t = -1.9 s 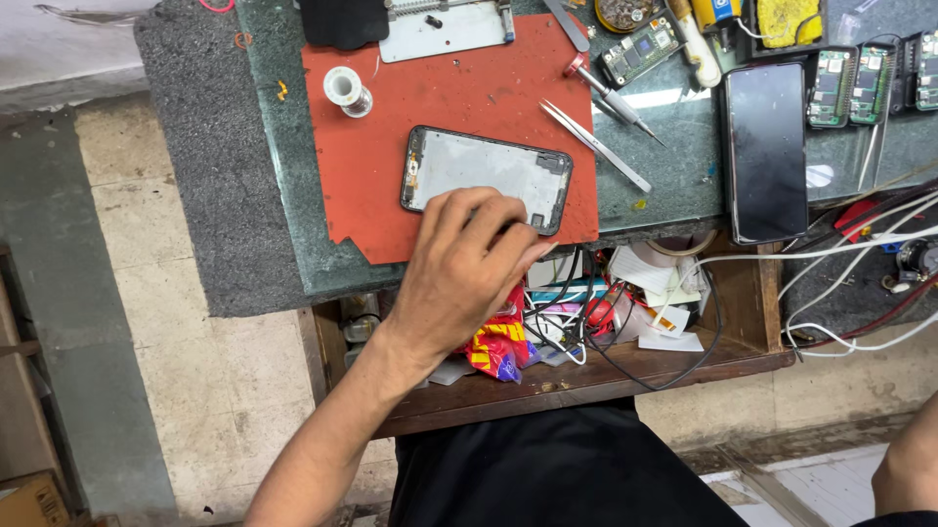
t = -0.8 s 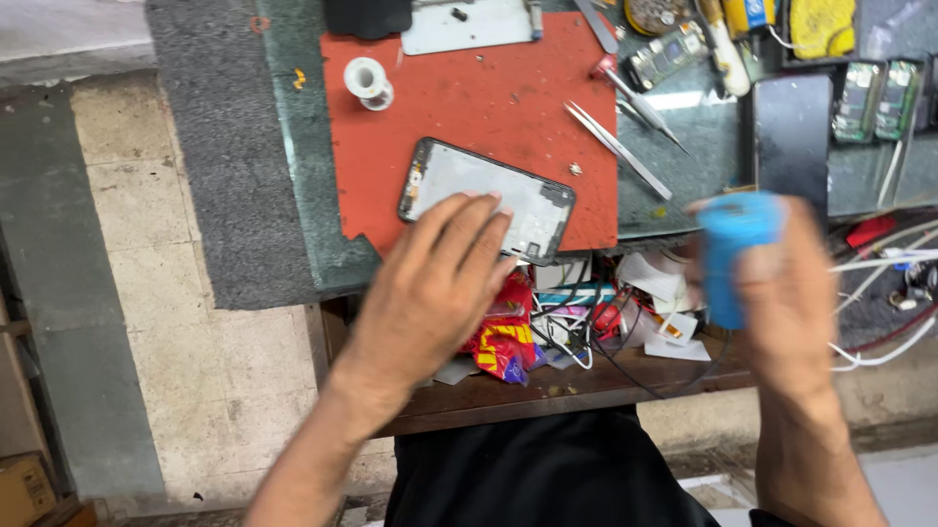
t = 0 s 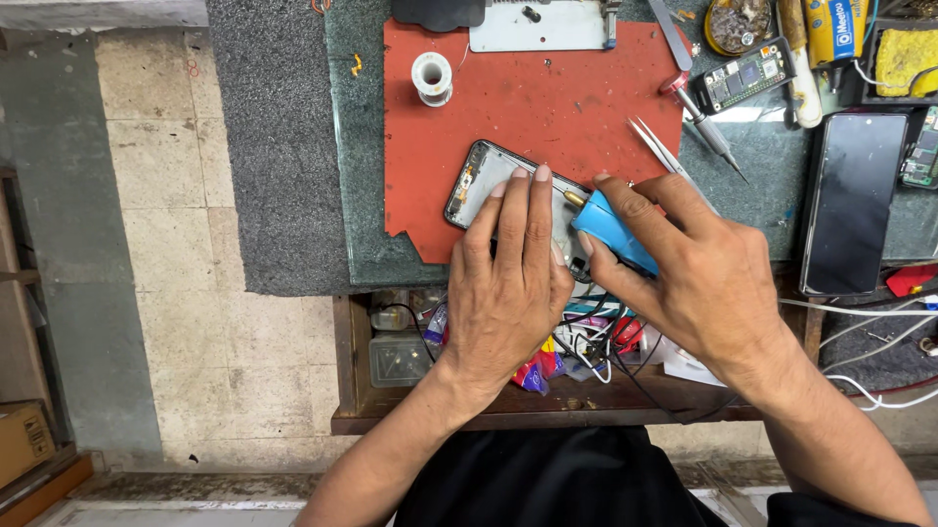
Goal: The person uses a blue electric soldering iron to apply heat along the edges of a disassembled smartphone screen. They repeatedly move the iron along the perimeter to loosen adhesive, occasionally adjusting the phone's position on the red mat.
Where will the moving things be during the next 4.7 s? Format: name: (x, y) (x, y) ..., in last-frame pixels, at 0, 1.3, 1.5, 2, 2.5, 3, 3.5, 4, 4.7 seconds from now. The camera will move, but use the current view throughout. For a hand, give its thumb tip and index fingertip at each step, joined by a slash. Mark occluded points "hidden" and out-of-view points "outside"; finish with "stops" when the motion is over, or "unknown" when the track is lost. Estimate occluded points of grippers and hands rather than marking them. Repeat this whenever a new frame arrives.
blue electric soldering tool: (613, 231) (618, 224) (621, 226) (618, 225) (617, 226) (634, 237) (647, 246) (647, 244) (629, 233)
left hand: (548, 247)/(538, 176) (548, 248)/(539, 172) (550, 247)/(541, 173) (548, 245)/(537, 173) (549, 247)/(537, 171) (549, 249)/(540, 171) (582, 249)/(556, 178) (588, 251)/(566, 179) (580, 250)/(558, 175)
right hand: (587, 248)/(604, 180) (596, 242)/(614, 176) (597, 241)/(615, 176) (596, 243)/(609, 176) (591, 247)/(609, 177) (606, 254)/(628, 185) (621, 265)/(645, 196) (620, 263)/(643, 197) (603, 253)/(622, 182)

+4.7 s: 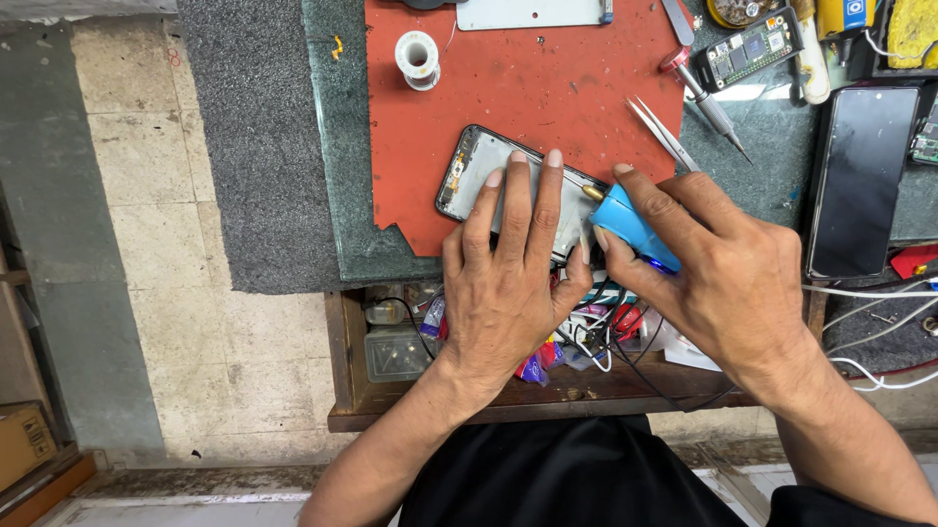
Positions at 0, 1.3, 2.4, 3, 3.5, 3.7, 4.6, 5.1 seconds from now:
blue electric soldering tool: (629, 224) (622, 218) (626, 239) (635, 246) (624, 237) (625, 234) stops
right hand: (602, 245)/(621, 170) (596, 242)/(617, 166) (600, 258)/(628, 181) (613, 271)/(640, 192) (600, 257)/(626, 177) (598, 256)/(624, 175) stops

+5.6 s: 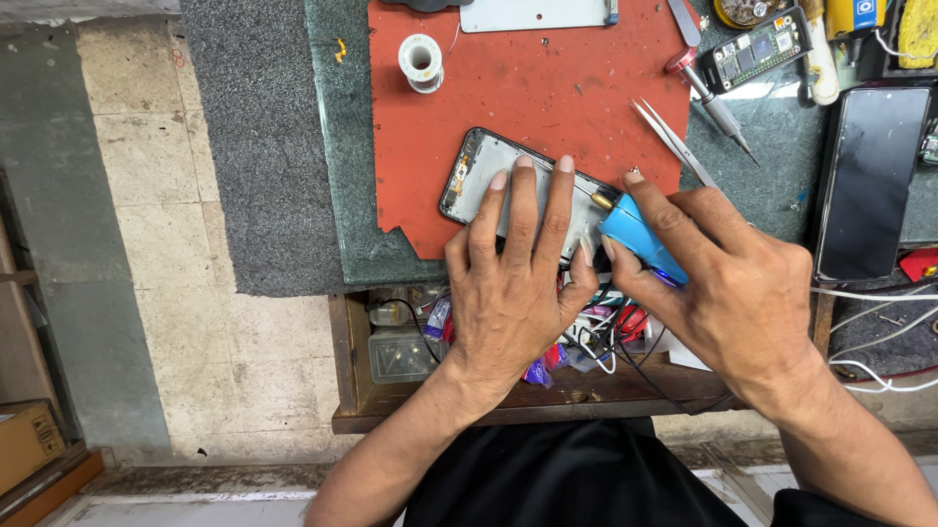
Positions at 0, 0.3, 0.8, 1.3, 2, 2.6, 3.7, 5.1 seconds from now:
blue electric soldering tool: (638, 236) (656, 246) (665, 251) (664, 253) (678, 260) (698, 270) (678, 262) (675, 277)
left hand: (580, 247)/(563, 170) (611, 255)/(579, 176) (612, 258)/(587, 182) (612, 255)/(597, 186) (612, 255)/(599, 188) (611, 252)/(605, 188) stops
right hand: (607, 256)/(633, 177) (626, 263)/(651, 189) (634, 268)/(661, 194) (634, 269)/(661, 195) (652, 274)/(678, 206) (667, 289)/(697, 217) (650, 277)/(675, 209) (651, 287)/(682, 222)

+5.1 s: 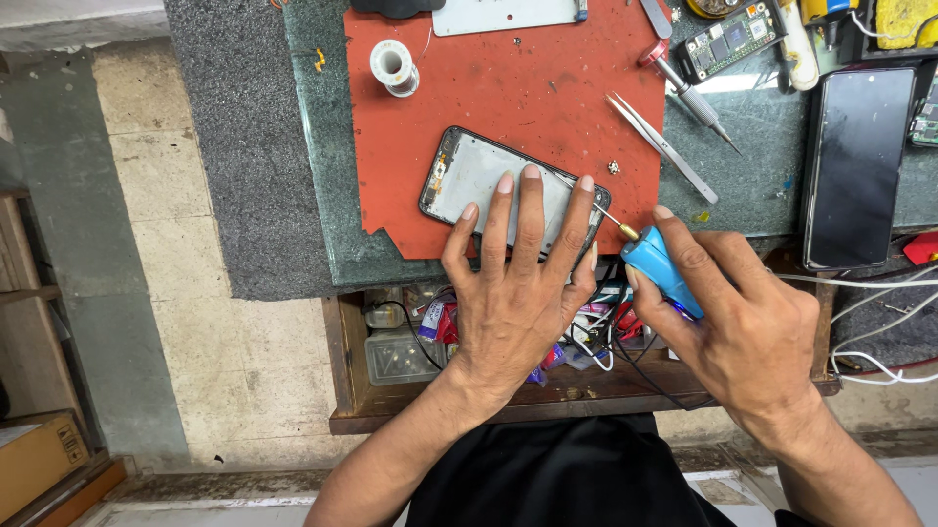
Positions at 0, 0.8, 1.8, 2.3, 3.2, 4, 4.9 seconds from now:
blue electric soldering tool: (658, 268) (645, 292) (546, 337) (519, 336) (500, 354) (533, 368) (562, 368)
left hand: (590, 249)/(587, 187) (541, 263)/(511, 221) (300, 261)/(326, 271) (378, 277)/(409, 251) (404, 271)/(430, 260) (438, 270)/(474, 242) (260, 258)/(289, 256)
right hand: (636, 279)/(661, 213) (618, 296)/(637, 232) (535, 345)/(533, 300) (511, 344)/(507, 304) (485, 371)/(503, 315) (543, 345)/(505, 340) (561, 363)/(548, 331)

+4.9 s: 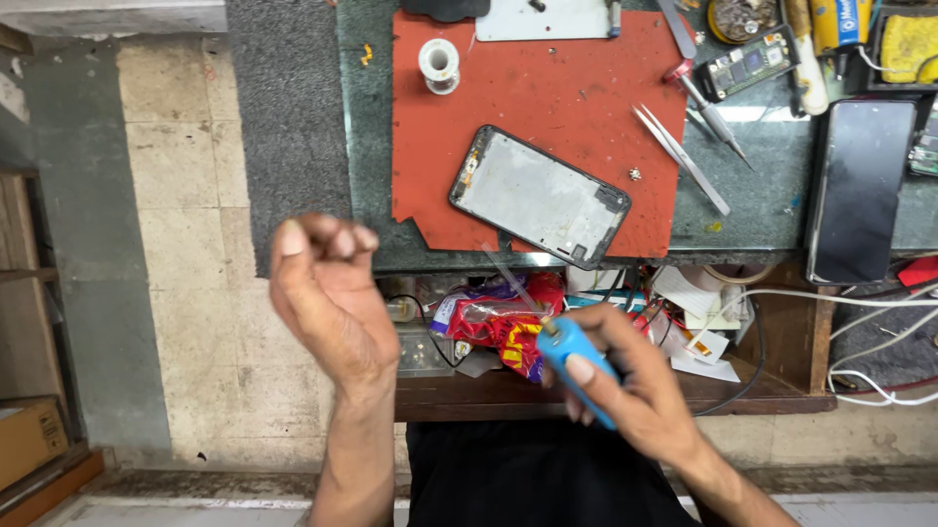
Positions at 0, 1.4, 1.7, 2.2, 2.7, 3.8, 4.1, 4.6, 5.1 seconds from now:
disassembled smartphone frame: (539, 196) (519, 183) stops
blue electric soldering tool: (575, 365) (680, 293) (678, 295) (678, 295) (677, 296) (678, 298) (683, 307) (685, 319) (669, 301)
left hand: (297, 234)/(324, 234) (577, 271)/(618, 207) (574, 270)/(615, 210) unknown
right hand: (575, 358)/(562, 328) (655, 298)/(684, 248) (654, 299)/(681, 247) (651, 302)/(681, 249) (652, 300)/(682, 250) (653, 304)/(686, 256) (655, 312)/(693, 265) (657, 326)/(694, 276) (641, 308)/(679, 258)

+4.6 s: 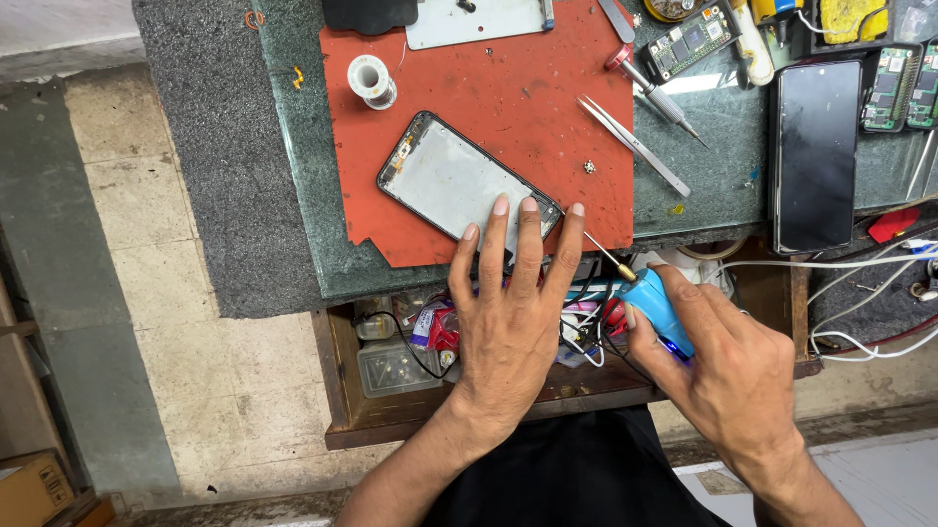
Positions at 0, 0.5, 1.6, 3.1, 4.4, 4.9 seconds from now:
blue electric soldering tool: (657, 309) (638, 293) (593, 268) (594, 272) (616, 287) (627, 294)
left hand: (540, 269)/(575, 215) (537, 269)/(572, 215) (539, 264)/(533, 197) (522, 262)/(538, 197) (514, 266)/(545, 197) unknown
right hand: (629, 318)/(660, 264) (612, 303)/(643, 248) (566, 276)/(601, 234) (571, 275)/(607, 236) (588, 290)/(627, 253) (597, 296)/(638, 258)

